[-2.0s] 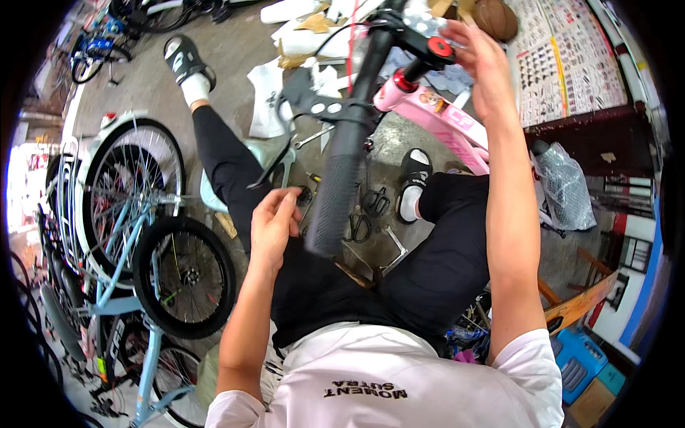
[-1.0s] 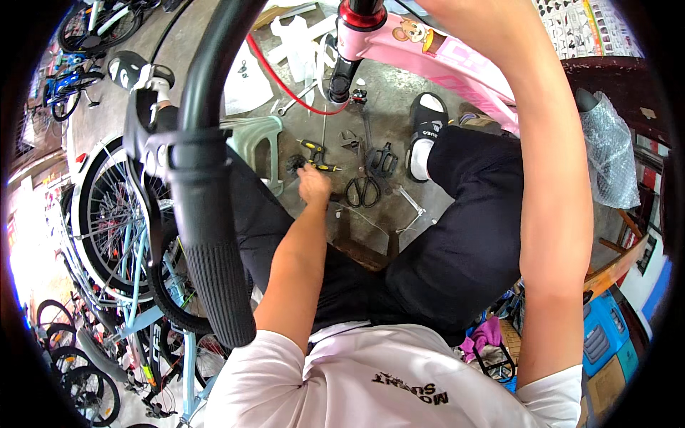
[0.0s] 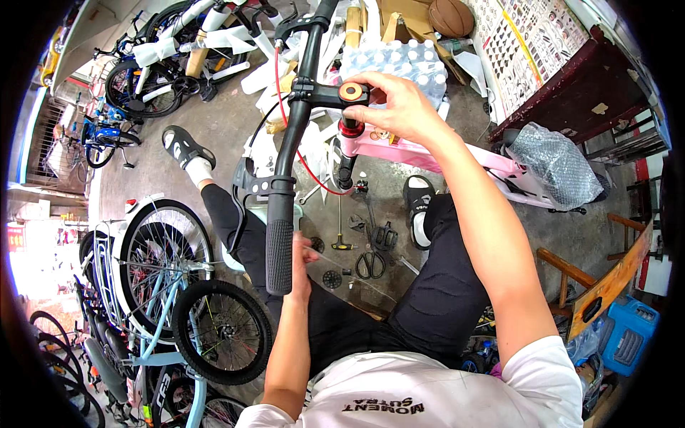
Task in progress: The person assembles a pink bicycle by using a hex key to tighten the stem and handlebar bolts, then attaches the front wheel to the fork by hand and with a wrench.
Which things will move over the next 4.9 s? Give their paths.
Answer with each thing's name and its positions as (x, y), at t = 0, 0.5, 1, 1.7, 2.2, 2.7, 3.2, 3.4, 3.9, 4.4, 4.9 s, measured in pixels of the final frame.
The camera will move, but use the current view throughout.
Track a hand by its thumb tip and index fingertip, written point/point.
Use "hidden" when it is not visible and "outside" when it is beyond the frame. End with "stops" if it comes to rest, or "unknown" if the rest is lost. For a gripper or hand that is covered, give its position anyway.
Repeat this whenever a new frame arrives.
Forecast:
pink bicycle with black handlebar: (391, 148) (387, 154) (393, 148) (417, 143) stops
black and yellow T-handle hex key: (300, 252) (239, 282) (337, 314) (364, 223) (363, 217) (362, 213) (361, 215) (357, 216) (348, 211) (356, 215) (355, 214)
left hand: (298, 236)/(301, 236) (262, 286)/(250, 252) (344, 298)/(337, 297) (371, 228)/(372, 213) (372, 260)/(354, 209) (372, 253)/(350, 210) (368, 255)/(350, 212) (364, 255)/(348, 214) (326, 240)/(369, 233) (364, 246)/(340, 222) (320, 252)/(387, 228)
right hand: (350, 116)/(350, 90) (340, 109)/(355, 88) (391, 148)/(400, 143) (343, 135)/(341, 153) (344, 126)/(342, 145) (346, 127)/(340, 144) (344, 134)/(338, 148) stops

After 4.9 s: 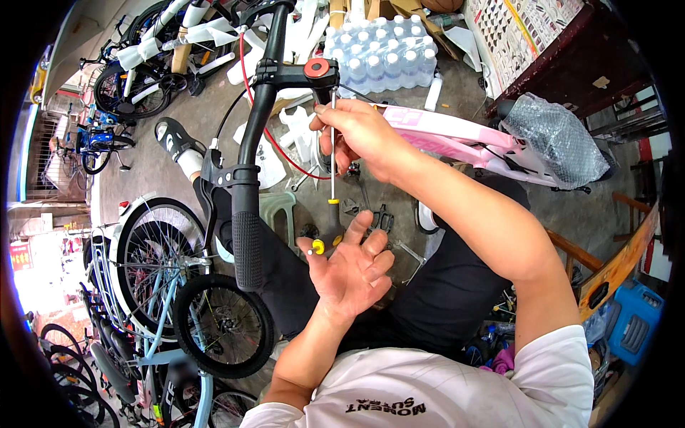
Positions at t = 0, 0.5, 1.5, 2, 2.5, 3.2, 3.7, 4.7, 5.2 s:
black and yellow T-handle hex key: (333, 199) (326, 199) (212, 263) outside outside outside outside outside outside
left hand: (298, 242)/(368, 213) (357, 231)/(323, 197) (191, 265)/(148, 213) outside outside outside outside (344, 5)/outside outside
right hand: (322, 114)/(314, 129) (321, 113)/(312, 128) (362, 63)/(338, 116) (350, 21)/(336, 34) (341, 22)/(335, 33) (339, 28)/(339, 43) (325, 31)/(333, 46) (322, 43)/(319, 47) (319, 42)/(330, 57)

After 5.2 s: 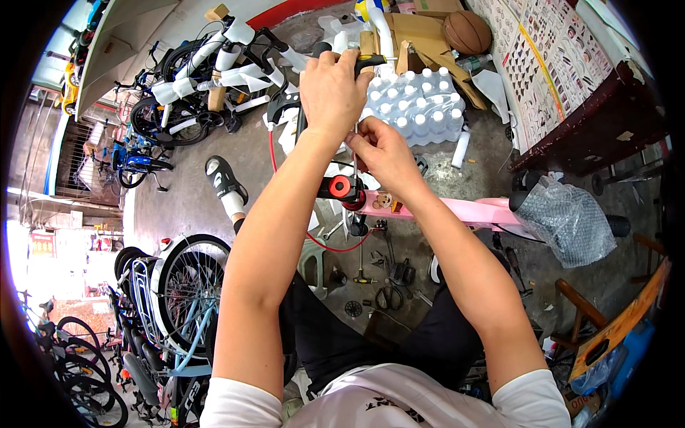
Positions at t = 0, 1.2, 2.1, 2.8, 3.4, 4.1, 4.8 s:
black and yellow T-handle hex key: (362, 71) (365, 80) (368, 83) (368, 67) (365, 66) (372, 52) (365, 86)
left hand: (368, 75)/(354, 54) (335, 41)/(359, 56) (342, 59)/(370, 61) (384, 76)/(346, 57) (378, 58)/(367, 61) (374, 82)/(371, 51) (353, 54)/(367, 66)
right hand: (344, 135)/(355, 147) (349, 130)/(358, 144) (348, 134)/(356, 147) (348, 133)/(350, 144) (355, 130)/(358, 145) (349, 130)/(343, 135) (353, 126)/(350, 140)

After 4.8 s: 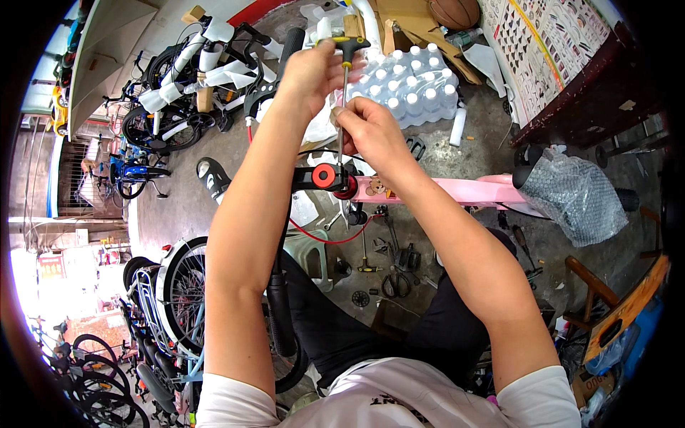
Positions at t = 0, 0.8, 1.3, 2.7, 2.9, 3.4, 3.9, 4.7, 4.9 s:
pink bicycle with black handlebar: (383, 190) (383, 190) (383, 190) (383, 190) (383, 190) (383, 190) (377, 205) (384, 201) (393, 188)
black and yellow T-handle hex key: (347, 67) (354, 51) (345, 66) (346, 68) (349, 68) hidden hidden (393, 249) (393, 249)
left hand: (331, 36)/(348, 47) (358, 55)/(350, 31) (353, 48)/(353, 38) (354, 42)/(357, 42) (358, 44)/(361, 49) outside (283, 257)/(285, 255) (355, 219)/(338, 209) (371, 207)/(350, 187)
right hand: (338, 111)/(337, 125) (336, 112)/(343, 126) (337, 118)/(343, 129) (336, 120)/(343, 127) (337, 119)/(345, 126) (364, 92)/(360, 109) (373, 179)/(371, 165) (392, 191)/(384, 156) (410, 202)/(398, 155)

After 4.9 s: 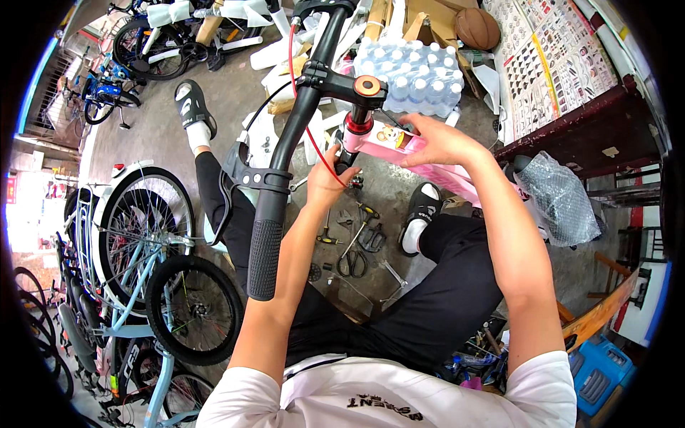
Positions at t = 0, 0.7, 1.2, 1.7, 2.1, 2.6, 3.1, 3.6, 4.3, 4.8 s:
black and yellow T-handle hex key: (364, 220) (364, 220) (364, 220) (364, 220) (364, 220) (362, 224) (382, 229) outside outside outside
left hand: (356, 170)/(339, 144) (370, 142)/(352, 137) (361, 148)/(351, 137) (361, 158)/(353, 147) (320, 211)/(322, 214) (346, 249)/(339, 248) (381, 269)/(377, 267) (325, 26)/(336, 30) (328, 40)/(339, 47) (335, 46)/(346, 49)
right hand: (407, 167)/(403, 123) (417, 155)/(412, 124) (413, 159)/(409, 131) (403, 168)/(404, 133) (401, 170)/(401, 131) (400, 170)/(401, 135) (412, 87)/(412, 81) (369, 104)/(370, 88) (364, 104)/(374, 94) (373, 89)/(382, 85)

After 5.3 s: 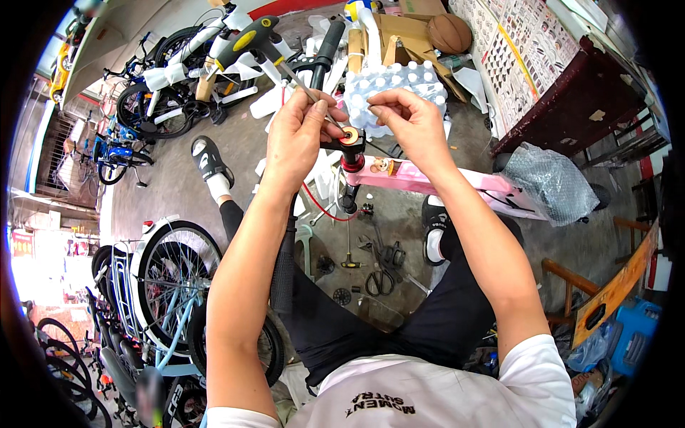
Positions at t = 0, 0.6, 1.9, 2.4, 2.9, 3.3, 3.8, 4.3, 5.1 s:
pink bicycle with black handlebar: (393, 173) (393, 173) (393, 173) (393, 173) (393, 173) (393, 173) (393, 173) (372, 174) (397, 170)
black and yellow T-handle hex key: (276, 60) hidden (287, 35) (316, 59) (350, 64) (346, 66) (344, 65) (346, 60) (328, 70)
left hand: (326, 102)/(335, 103) (280, 93)/(288, 83) (338, 97)/(344, 95) (341, 107)/(347, 108) (353, 117)/(355, 116) (352, 117)/(354, 116) (352, 124)/(348, 113) (357, 149)/(349, 133) (355, 149)/(350, 126)
right hand: (378, 109)/(373, 102) (569, 267)/(572, 267) (572, 181)/(578, 165) (361, 90)/(359, 43) (363, 50)/(341, 15) (424, 34)/(346, 27) (425, 6)/(334, 12) (400, 4)/(328, 11) outside/(258, 39)

